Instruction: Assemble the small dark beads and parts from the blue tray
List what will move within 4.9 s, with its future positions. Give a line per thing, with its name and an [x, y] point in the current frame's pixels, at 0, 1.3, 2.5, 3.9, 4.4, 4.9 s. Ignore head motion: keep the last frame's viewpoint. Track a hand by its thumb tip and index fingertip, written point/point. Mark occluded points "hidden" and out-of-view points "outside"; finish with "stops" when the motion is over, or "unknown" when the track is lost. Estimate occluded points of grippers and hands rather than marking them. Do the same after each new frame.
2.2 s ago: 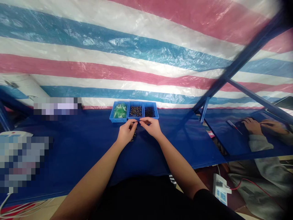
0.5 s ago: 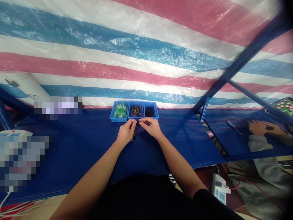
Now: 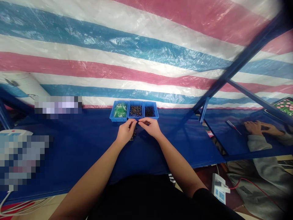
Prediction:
right hand: [140, 123]/[139, 121] [141, 122]/[140, 120] [140, 122]/[139, 120] [155, 115]/[154, 112] [138, 127]/[138, 127] [139, 128]/[139, 128]

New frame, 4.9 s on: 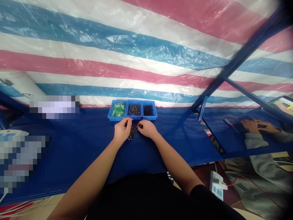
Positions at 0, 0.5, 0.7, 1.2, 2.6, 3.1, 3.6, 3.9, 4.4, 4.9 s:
small dark beads: [140, 126] [144, 121] stops
right hand: [138, 127]/[138, 127] [138, 121]/[137, 121] stops

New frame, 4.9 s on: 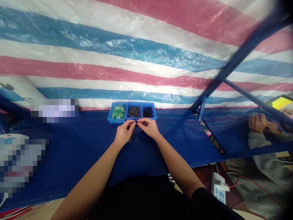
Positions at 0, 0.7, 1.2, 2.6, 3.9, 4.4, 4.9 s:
right hand: [138, 124]/[137, 121] [138, 124]/[137, 121] [138, 124]/[137, 121] [138, 124]/[137, 122] [139, 123]/[138, 123] [139, 123]/[138, 121] [154, 113]/[154, 110]

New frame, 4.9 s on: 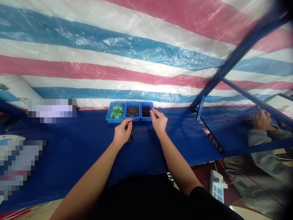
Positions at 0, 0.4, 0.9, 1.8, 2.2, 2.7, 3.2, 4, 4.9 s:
small dark beads: hidden [136, 128] [139, 126] [142, 123] stops
right hand: [152, 113]/[153, 109] [134, 130]/[133, 127] [137, 126]/[137, 126] [137, 123]/[135, 121] stops

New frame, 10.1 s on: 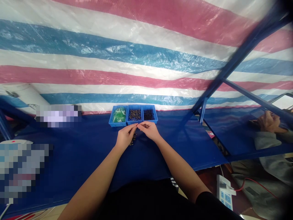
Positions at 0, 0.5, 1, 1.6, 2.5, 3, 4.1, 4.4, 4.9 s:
small dark beads: hidden hidden hidden [140, 131] [144, 126] stops
right hand: [138, 126]/[138, 126] [145, 121]/[143, 119] [141, 126]/[139, 125] [138, 134]/[137, 133] [138, 127]/[137, 125] stops

